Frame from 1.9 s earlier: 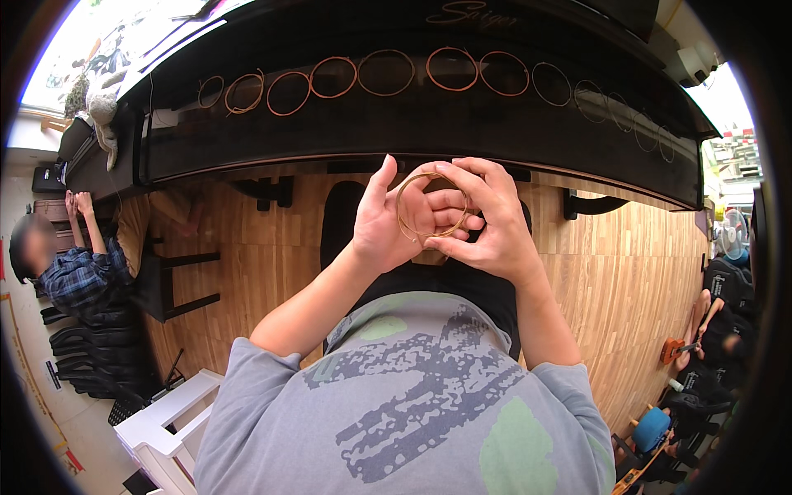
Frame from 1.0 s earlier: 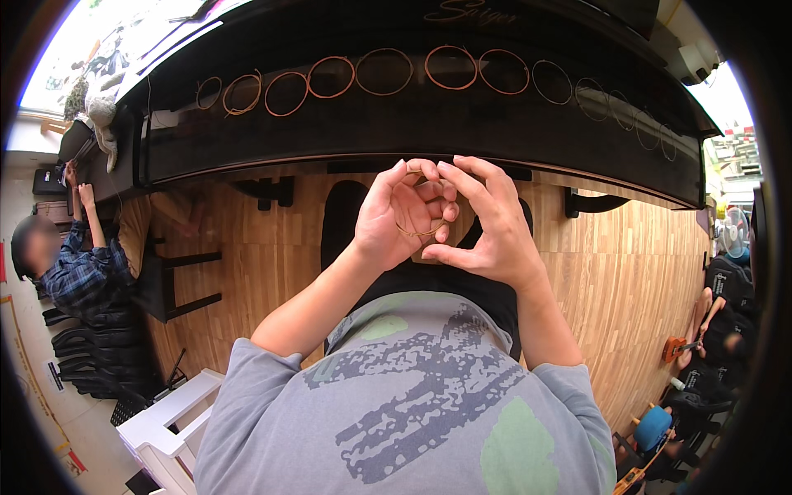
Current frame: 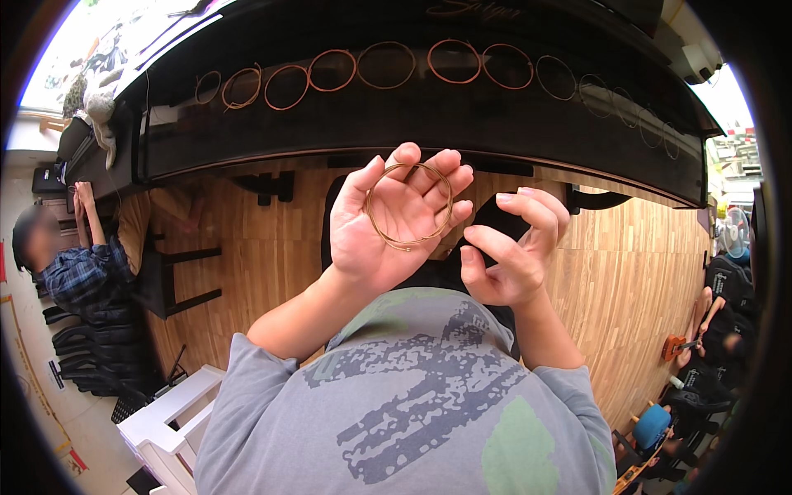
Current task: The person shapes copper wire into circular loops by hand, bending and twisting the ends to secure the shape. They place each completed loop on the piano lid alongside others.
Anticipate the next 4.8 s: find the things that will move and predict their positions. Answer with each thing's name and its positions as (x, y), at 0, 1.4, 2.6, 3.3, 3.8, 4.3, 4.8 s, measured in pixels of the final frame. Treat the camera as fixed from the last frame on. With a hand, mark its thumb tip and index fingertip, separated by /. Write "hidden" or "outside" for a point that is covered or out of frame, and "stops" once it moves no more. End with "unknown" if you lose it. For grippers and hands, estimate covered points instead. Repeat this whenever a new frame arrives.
brass wire coil: (410, 205) (408, 235) (209, 112) (197, 126) (186, 121) (177, 133) (177, 133)
left hand: (372, 157)/(407, 151) (307, 188)/(437, 157) (218, 120)/(212, 102) (215, 128)/(197, 109) (196, 107)/(177, 99) (200, 142)/(195, 139) (170, 98)/(167, 99)
right hand: (471, 245)/(473, 235) (470, 270)/(455, 260) (361, 223)/(344, 217) (337, 229)/(319, 226) (346, 227)/(330, 224) (333, 221)/(319, 218) (185, 124)/(197, 100)

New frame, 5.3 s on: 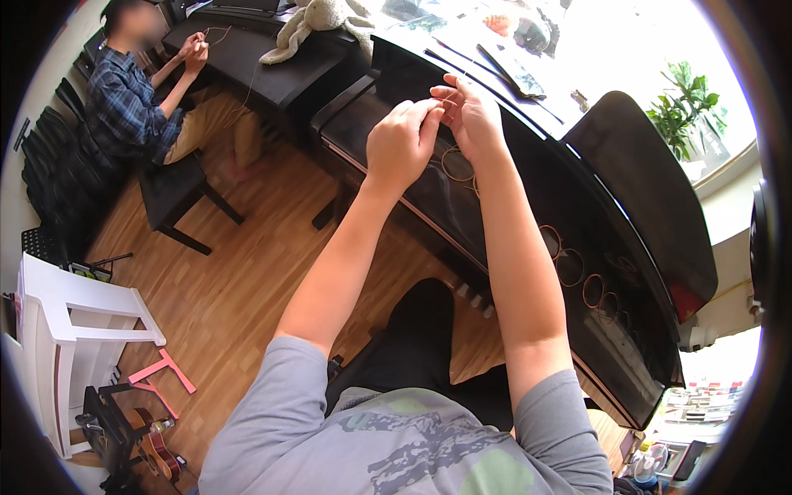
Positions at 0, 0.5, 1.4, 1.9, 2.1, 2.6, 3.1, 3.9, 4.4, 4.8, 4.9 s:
long copper wire: (443, 106) (479, 211) (568, 291) (462, 188) (473, 172) (453, 167) (511, 281) (524, 431) (505, 421) (532, 398) (535, 396)
left hand: (433, 111)/(435, 108) (442, 260)/(456, 253) (500, 326)/(506, 324) (467, 109)/(478, 118) (457, 105)/(468, 114) (442, 146)/(457, 154) (492, 304)/(501, 303) (495, 416)/(495, 413) (499, 415)/(502, 411) (530, 376)/(533, 370) (527, 372)/(530, 367)
right hand: (462, 79)/(446, 78) (467, 89)/(451, 93) (489, 142)/(489, 161) (476, 149)/(476, 167) (503, 77)/(519, 80) (515, 74)/(523, 80) (496, 296)/(490, 277) (529, 429)/(533, 423) (495, 430)/(496, 420) (538, 394)/(531, 396) (550, 393)/(541, 395)

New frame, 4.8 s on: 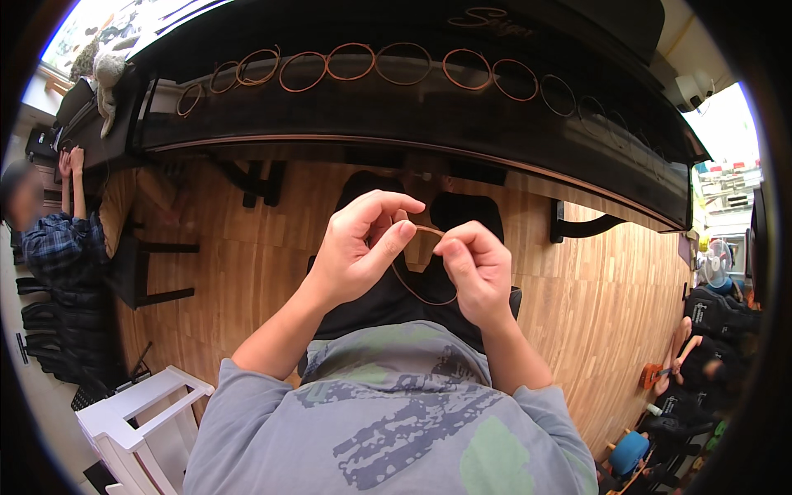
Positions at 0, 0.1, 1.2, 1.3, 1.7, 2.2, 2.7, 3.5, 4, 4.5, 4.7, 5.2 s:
long copper wire: (424, 254) (427, 250) (430, 237) (429, 235) (444, 219) (367, 148) (408, 124) (424, 143) (506, 98) (517, 102) (505, 98) (457, 121)
left hand: (407, 223)/(415, 213) (402, 220)/(410, 211) (385, 224)/(400, 214) (382, 220)/(397, 210) (366, 200)/(387, 191) (405, 215)/(422, 204) (427, 212)/(437, 197) (430, 209)/(431, 206) (435, 163)/(434, 128) (456, 177)/(461, 167) (453, 191)/(460, 183) (457, 178)/(462, 167)
right hand: (444, 244)/(439, 251) (461, 234)/(451, 243) (483, 217)/(466, 226) (480, 216)/(464, 224) (505, 202)/(486, 212) (486, 192)/(470, 199) (447, 213)/(443, 209) (456, 196)/(454, 196) (499, 156)/(495, 171) (508, 153)/(497, 172) (501, 157)/(491, 178) (465, 176)/(463, 197)

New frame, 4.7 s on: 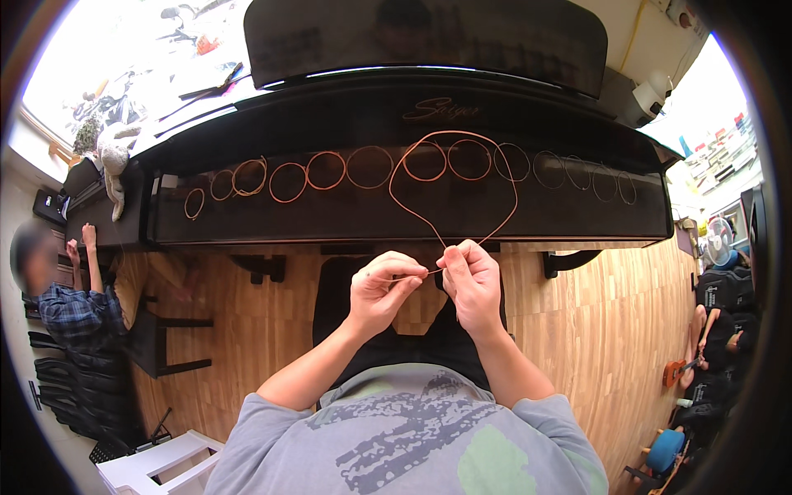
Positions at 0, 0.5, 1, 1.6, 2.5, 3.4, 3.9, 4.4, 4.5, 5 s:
long copper wire: (453, 193) (415, 222) (411, 279) (388, 251) (423, 225) (417, 240) (397, 289) (411, 276) (424, 279) (433, 281)
left hand: (420, 280)/(423, 273) (419, 271)/(422, 263) (404, 257)/(407, 254) (397, 277)/(400, 259) (365, 254)/(374, 253) (334, 252)/(332, 270) (351, 239)/(351, 262) (352, 233)/(353, 259) (355, 240)/(356, 266) (383, 273)/(389, 257)
right hand: (453, 249)/(447, 267) (426, 267)/(428, 283) (418, 280)/(425, 289) (448, 269)/(456, 281) (517, 241)/(505, 260) (512, 248)/(495, 247) (424, 318)/(420, 294) (442, 270)/(437, 277) (456, 262)/(449, 272) (462, 255)/(459, 270)

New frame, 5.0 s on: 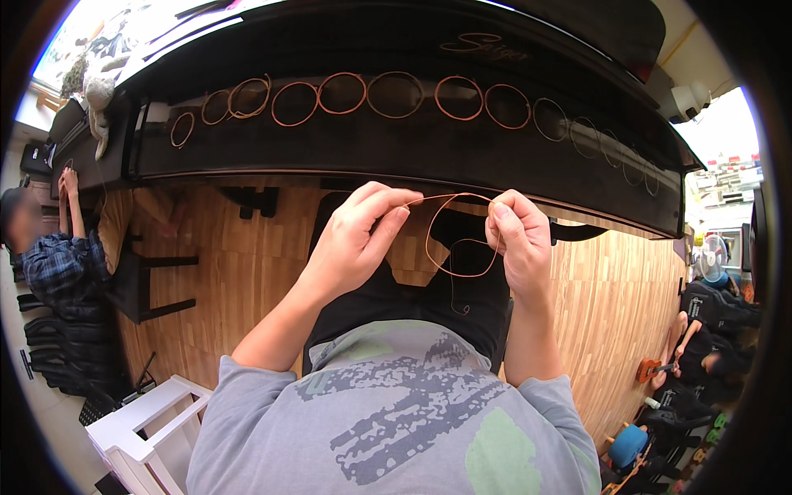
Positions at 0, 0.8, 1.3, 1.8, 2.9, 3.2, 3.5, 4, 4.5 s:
long copper wire: (462, 233) (435, 249) (428, 244) (433, 230) (461, 231) (471, 228) (450, 236) (436, 218) (435, 217)
left hand: (404, 216)/(411, 198) (434, 210)/(429, 218) (426, 206)/(432, 202) (425, 202)/(423, 205) (418, 192)/(425, 195) (399, 197)/(405, 195) (430, 203)/(433, 170) (426, 173)/(417, 211) (424, 172)/(417, 206)
right hand: (498, 207)/(492, 225) (469, 221)/(467, 237) (478, 218)/(469, 225) (456, 225)/(446, 221) (482, 209)/(468, 206) (487, 205)/(474, 205) (464, 210)/(453, 205) (471, 208)/(458, 206) (471, 222)/(455, 215)

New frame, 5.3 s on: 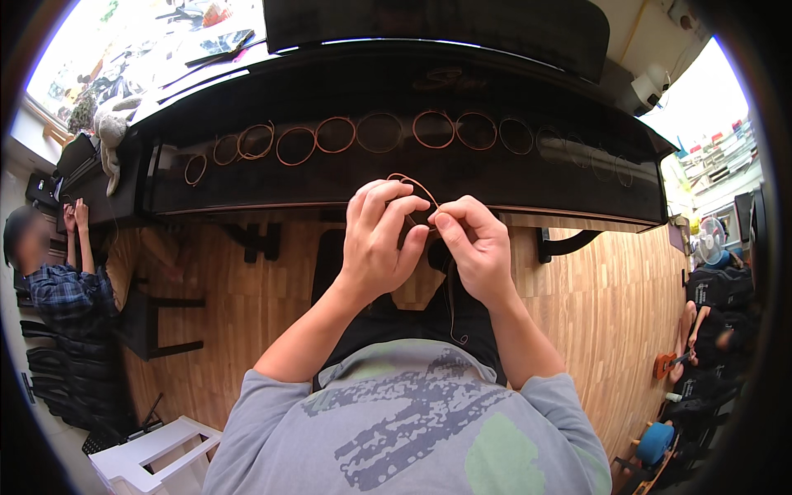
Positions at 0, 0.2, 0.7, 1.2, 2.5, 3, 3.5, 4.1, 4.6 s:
long copper wire: (418, 204) (395, 191) (394, 198) (404, 220) (422, 224) (444, 239) (444, 242) (433, 228) (424, 221)
left hand: (424, 223)/(420, 204) (420, 213)/(421, 201) (388, 206)/(406, 226) (381, 236)/(379, 275) (409, 234)/(414, 253) (415, 256)/(397, 283) (412, 229)/(410, 258) (401, 215)/(400, 242) (393, 209)/(401, 232)
right hand: (440, 219)/(436, 218) (425, 230)/(423, 221) (410, 250)/(409, 234) (433, 248)/(447, 250) (429, 277)/(444, 236) (443, 254)/(442, 246) (453, 232)/(451, 241) (445, 250)/(442, 240) (449, 234)/(443, 235)

